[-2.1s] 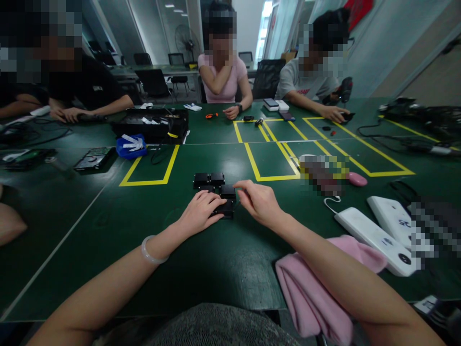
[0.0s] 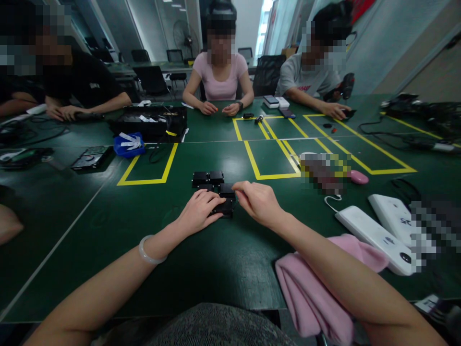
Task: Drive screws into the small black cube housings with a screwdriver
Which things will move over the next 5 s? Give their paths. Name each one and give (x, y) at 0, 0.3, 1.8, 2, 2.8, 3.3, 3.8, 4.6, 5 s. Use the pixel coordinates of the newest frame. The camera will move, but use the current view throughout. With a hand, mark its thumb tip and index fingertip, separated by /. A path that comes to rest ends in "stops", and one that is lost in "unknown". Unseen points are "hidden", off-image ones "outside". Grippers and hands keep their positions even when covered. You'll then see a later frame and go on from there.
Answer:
left hand: (220, 212)/(224, 201) (221, 212)/(224, 201) (221, 212)/(225, 200) (221, 212)/(225, 200) (221, 212)/(225, 200) (217, 218)/(224, 195) (204, 211)/(214, 192) (222, 216)/(227, 200) (222, 216)/(229, 198)

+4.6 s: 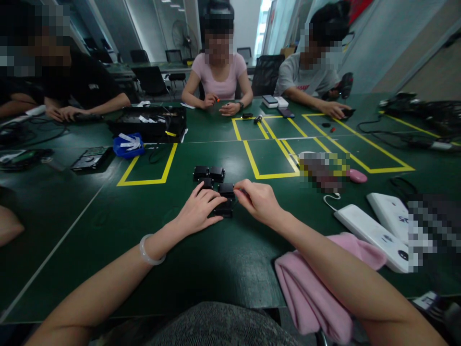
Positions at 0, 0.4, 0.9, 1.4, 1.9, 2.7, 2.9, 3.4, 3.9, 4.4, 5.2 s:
black cube housing: (225, 209) (224, 208) (225, 209) (225, 212) (212, 221) (207, 211) stops
left hand: (221, 216)/(227, 200) (222, 216)/(229, 198) (223, 217)/(230, 200) (223, 220)/(230, 203) (212, 228)/(221, 211) (205, 218)/(214, 202) (206, 216)/(215, 202) (211, 216)/(219, 200) (214, 214)/(216, 202) stops
right hand: (234, 191)/(233, 192) (235, 191)/(237, 195) (237, 187)/(241, 195) (236, 184)/(240, 192) (232, 194)/(240, 203) (235, 192)/(236, 197) (237, 191)/(238, 194) (240, 190)/(237, 190) (239, 191)/(239, 195) stops

